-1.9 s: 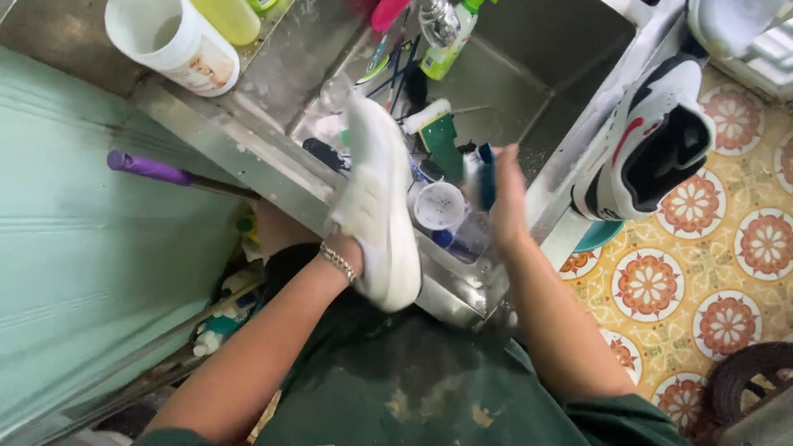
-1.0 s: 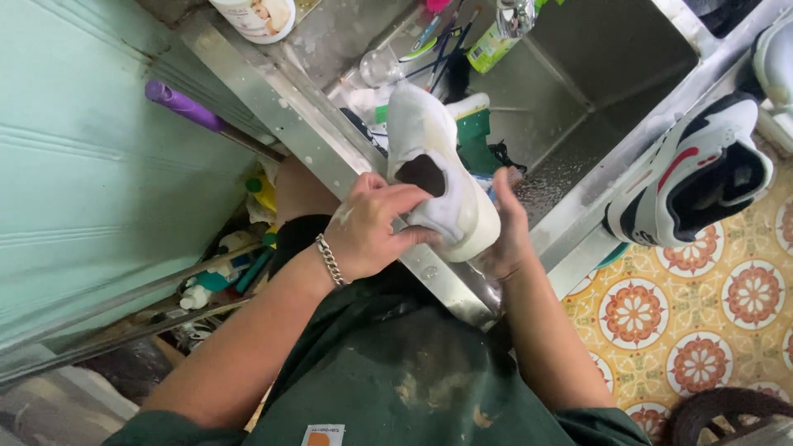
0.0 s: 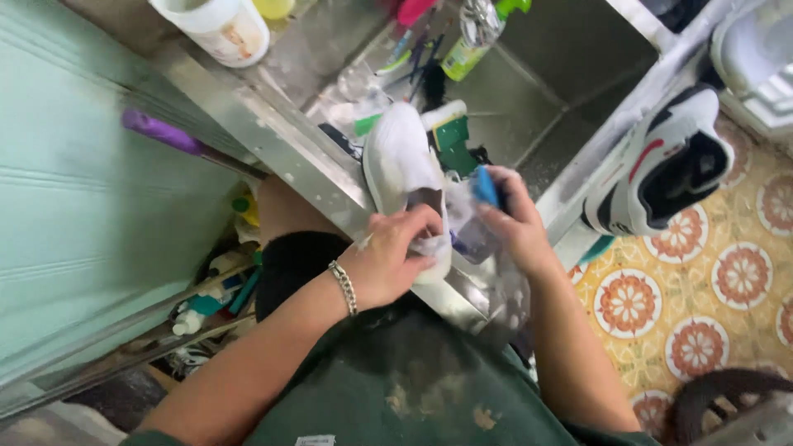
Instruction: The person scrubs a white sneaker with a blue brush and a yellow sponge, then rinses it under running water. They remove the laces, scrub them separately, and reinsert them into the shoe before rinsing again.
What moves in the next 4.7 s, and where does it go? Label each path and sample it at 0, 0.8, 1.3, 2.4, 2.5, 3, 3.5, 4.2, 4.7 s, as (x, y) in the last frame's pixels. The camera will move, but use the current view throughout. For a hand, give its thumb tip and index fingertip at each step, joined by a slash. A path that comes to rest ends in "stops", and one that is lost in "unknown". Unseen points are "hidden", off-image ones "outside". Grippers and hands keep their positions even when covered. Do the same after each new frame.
white sneaker: (405, 183) (395, 171) (393, 169) (379, 173) (373, 173) (369, 172) (390, 167) (397, 164) (405, 166)
blue scrub brush: (484, 190) (472, 221) (471, 220) (460, 232) (439, 248) (444, 247) (432, 249) (436, 235) (451, 229)
left hand: (440, 260)/(439, 233) (426, 246)/(435, 239) (432, 244)/(436, 236) (424, 243)/(441, 215) (424, 239)/(441, 212) (424, 234)/(435, 204) (420, 248)/(439, 220) (432, 240)/(437, 234) (435, 248)/(438, 230)
right hand: (475, 205)/(482, 170) (490, 197)/(474, 215) (487, 197)/(476, 217) (483, 204)/(473, 226) (480, 206)/(468, 229) (483, 202)/(477, 227) (477, 201)/(472, 228) (459, 199)/(463, 220) (466, 196)/(465, 218)

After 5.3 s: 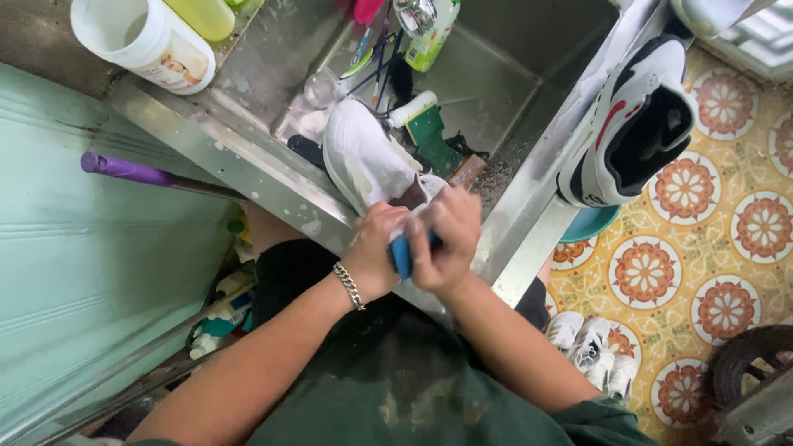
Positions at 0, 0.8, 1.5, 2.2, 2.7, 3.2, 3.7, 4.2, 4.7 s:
white sneaker: (372, 170) (393, 228) (370, 234) (417, 250) (421, 248) (424, 247) stops
blue scrub brush: (404, 254) (480, 197) (463, 222) (427, 204) (427, 206) (434, 209) (433, 213) stops
left hand: (408, 245)/(415, 233) (359, 292)/(342, 296) (364, 226)/(358, 212) (422, 232)/(421, 225) (407, 234)/(421, 221) (417, 222)/(420, 231) (414, 232)/(423, 218) (409, 231)/(422, 230) (411, 233)/(424, 232)
right hand: (432, 202)/(437, 224) (437, 200)/(468, 177) (494, 205)/(465, 198) (427, 172)/(438, 196) (424, 179)/(436, 196) (428, 183)/(440, 198) (422, 187)/(434, 205) stops

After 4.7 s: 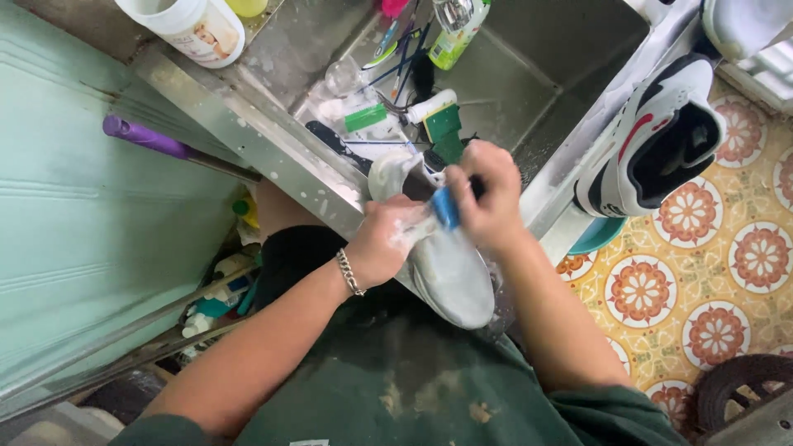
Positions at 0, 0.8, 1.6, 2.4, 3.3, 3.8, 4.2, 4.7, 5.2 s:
white sneaker: (437, 245) (433, 241) (433, 246) (417, 258) (420, 265) stops
blue scrub brush: (444, 208) (499, 169) (475, 226) (469, 248) (414, 196) (401, 218) (439, 168) (433, 183) (424, 182)
left hand: (421, 226)/(434, 226) (429, 224)/(431, 217) (436, 197)/(435, 213) (437, 156)/(432, 155) (432, 162)/(430, 155) (432, 161)/(428, 157) (434, 166)/(431, 159) (430, 164)/(427, 158) (421, 166)/(427, 164)
right hand: (439, 182)/(451, 201) (509, 139)/(516, 165) (500, 202)/(471, 205) (484, 222)/(473, 232) (412, 147)/(434, 162) (404, 157)/(420, 173) (429, 144)/(443, 161) (424, 153)/(443, 172) (409, 150)/(429, 167)

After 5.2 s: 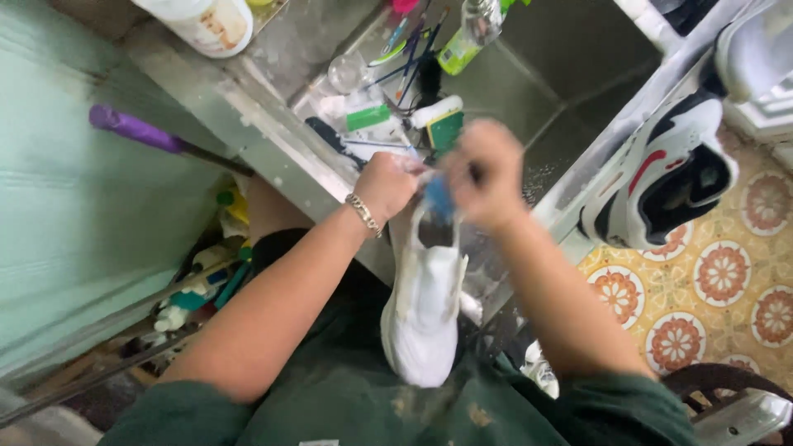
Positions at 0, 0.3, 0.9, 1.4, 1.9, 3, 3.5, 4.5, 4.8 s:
white sneaker: (423, 282) (421, 285) (388, 249) (389, 236) (402, 275) (415, 292) (417, 293) (400, 270) (398, 260)
blue scrub brush: (439, 198) (417, 223) (495, 143) stops
white bottle-shaped cleaning tool: (436, 111) (436, 111) (429, 115) (440, 87) (503, 187) (479, 179) (485, 188) (459, 79) (459, 79)
left hand: (429, 177)/(435, 173) (421, 184)/(423, 179) (362, 155)/(360, 153) (378, 139)/(377, 138) (398, 163)/(395, 186) (418, 164)/(414, 194) (422, 171)/(417, 198) (389, 162)/(398, 170) (386, 157)/(393, 168)
right hand: (428, 167)/(446, 184) (421, 170)/(443, 184) (439, 123)/(443, 102) (426, 107)/(442, 97) (485, 191)/(521, 147) (442, 164)/(465, 165) (437, 181)/(460, 184) (420, 166)/(425, 159) (442, 184)/(454, 173)

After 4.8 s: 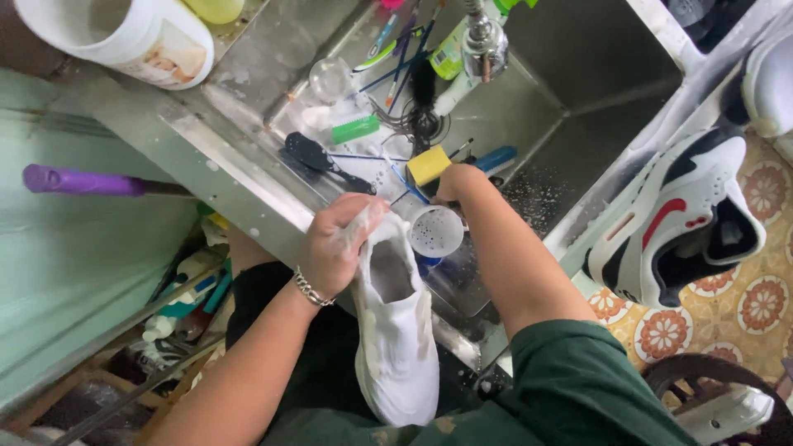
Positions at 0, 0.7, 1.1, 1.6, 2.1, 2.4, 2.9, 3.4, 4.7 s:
white sneaker: (396, 322) (398, 333) (407, 349) (418, 365) (418, 361) (420, 368) (419, 370) (421, 369) (427, 361)
white-handled brush with dark bristles: hidden (430, 190) (515, 241) (474, 324) (471, 315) (483, 312) (481, 316) (486, 314) (487, 283)
left hand: (381, 205)/(389, 214) (402, 218)/(397, 237) (439, 249)/(430, 257) (464, 267)/(444, 275) (449, 266)/(431, 276) (456, 268)/(431, 278) (458, 270)/(433, 279) (457, 263)/(430, 285) (460, 263)/(437, 281)
right hand: (440, 202)/(453, 187) (437, 200)/(450, 189) (518, 263)/(520, 223) (469, 323)/(470, 315) (468, 314)/(471, 308) (468, 316)/(474, 309) (464, 319)/(474, 311) (465, 313)/(473, 306) (474, 309)/(474, 301)

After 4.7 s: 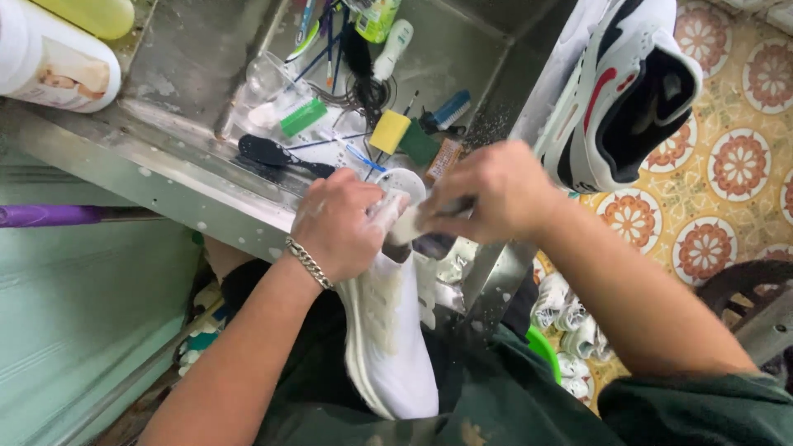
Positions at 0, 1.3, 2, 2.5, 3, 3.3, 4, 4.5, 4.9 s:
white sneaker: (389, 310) (387, 314) (382, 319) (394, 323) (377, 357) (378, 349) (365, 224) (358, 245) (301, 189)
white-handled brush with dark bristles: (428, 216) (422, 228) (461, 201) (454, 209) (475, 212) (481, 212) (420, 211) (424, 192) (417, 260)
left hand: (397, 204)/(385, 230) (387, 204)/(367, 237) (377, 232)/(377, 226) (382, 222)/(388, 213) (369, 260)/(361, 273) (356, 246)/(364, 244) (345, 297)/(309, 285) (347, 286)/(354, 249) (319, 238)/(286, 184)
right hand: (422, 246)/(418, 237) (411, 246)/(422, 234) (469, 217)/(473, 197) (399, 246)/(420, 246) (408, 285)/(448, 266) (416, 277)/(455, 258) (359, 278)/(391, 230) (394, 281)/(397, 215) (424, 268)/(427, 245)

